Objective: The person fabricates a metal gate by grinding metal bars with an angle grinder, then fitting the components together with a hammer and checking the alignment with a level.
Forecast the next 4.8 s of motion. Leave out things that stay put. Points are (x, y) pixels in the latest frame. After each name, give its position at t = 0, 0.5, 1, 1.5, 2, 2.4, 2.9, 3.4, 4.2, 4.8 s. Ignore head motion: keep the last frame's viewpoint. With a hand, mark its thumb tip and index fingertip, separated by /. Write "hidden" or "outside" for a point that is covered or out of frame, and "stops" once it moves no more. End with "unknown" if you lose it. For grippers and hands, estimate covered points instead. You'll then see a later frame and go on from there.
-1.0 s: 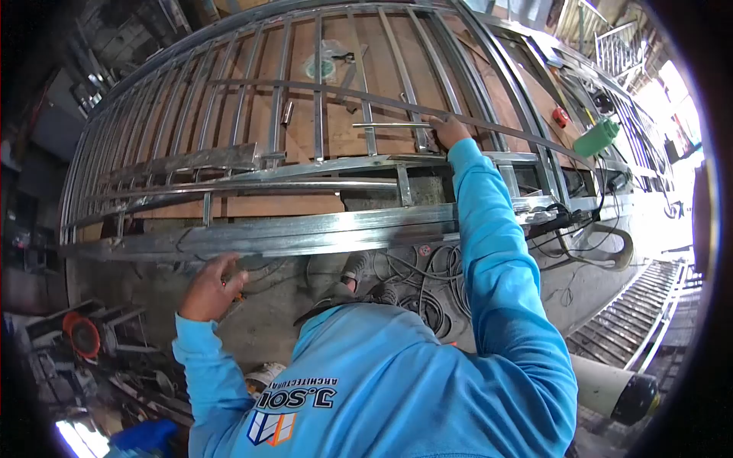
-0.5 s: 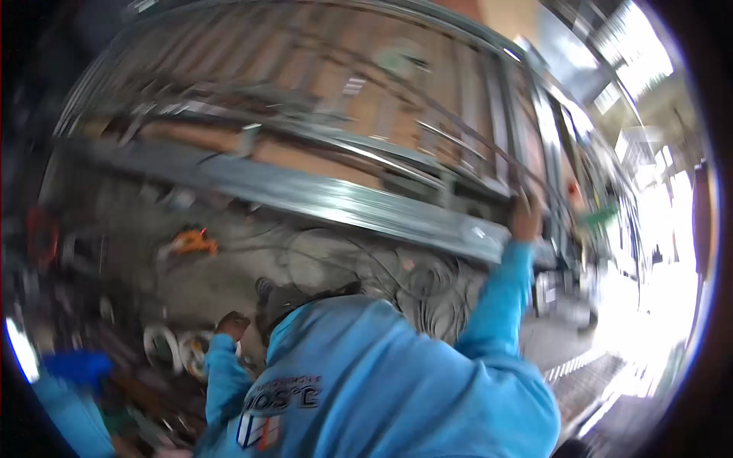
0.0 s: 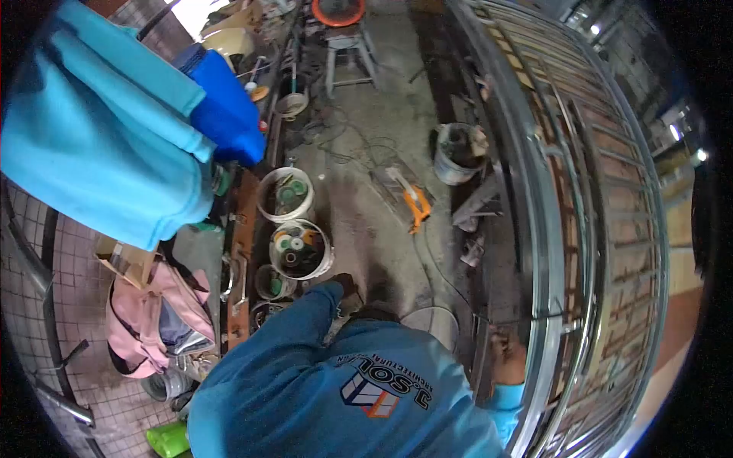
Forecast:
short dark metal bar: hidden hidden hidden hidden hidden outside outside outside (320, 127) (389, 311)
left hand: (357, 287)/(348, 286) (329, 277)/(323, 282) (324, 226)/(320, 232) (290, 143)/(288, 151) (291, 96)/(292, 104) (288, 66)/(289, 74) (287, 58)/(288, 66) (289, 65)/(290, 74) (336, 107)/(324, 111) (410, 224)/(408, 226)
right hand: (496, 338)/(501, 331) (432, 218)/(433, 214) (365, 137)/(368, 136) (294, 68)/(296, 69) outside outside (293, 1)/(292, 1) outside (323, 106)/(325, 109) (377, 284)/(370, 294)

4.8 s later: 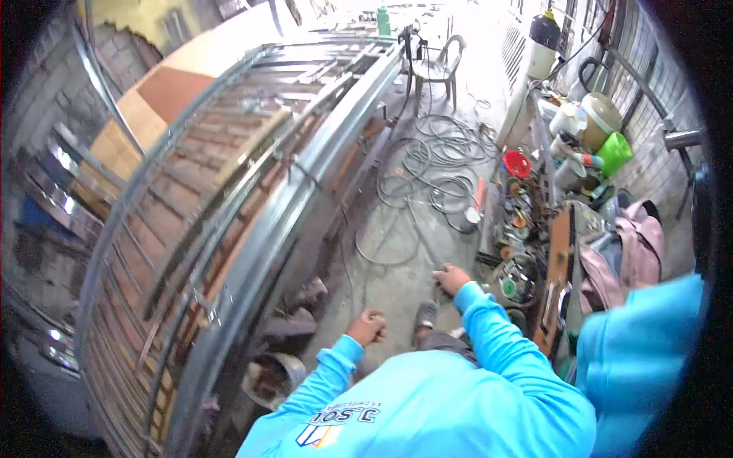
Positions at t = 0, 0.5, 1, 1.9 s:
short dark metal bar: (429, 251) (461, 133) (442, 62) hidden
left hand: (384, 318)/(384, 318) (394, 184)/(396, 188) (376, 75)/(379, 77) (375, 39)/(372, 42)
right hand: (432, 277)/(439, 273) (460, 150)/(463, 149) (446, 71)/(450, 71) (396, 32)/(393, 31)

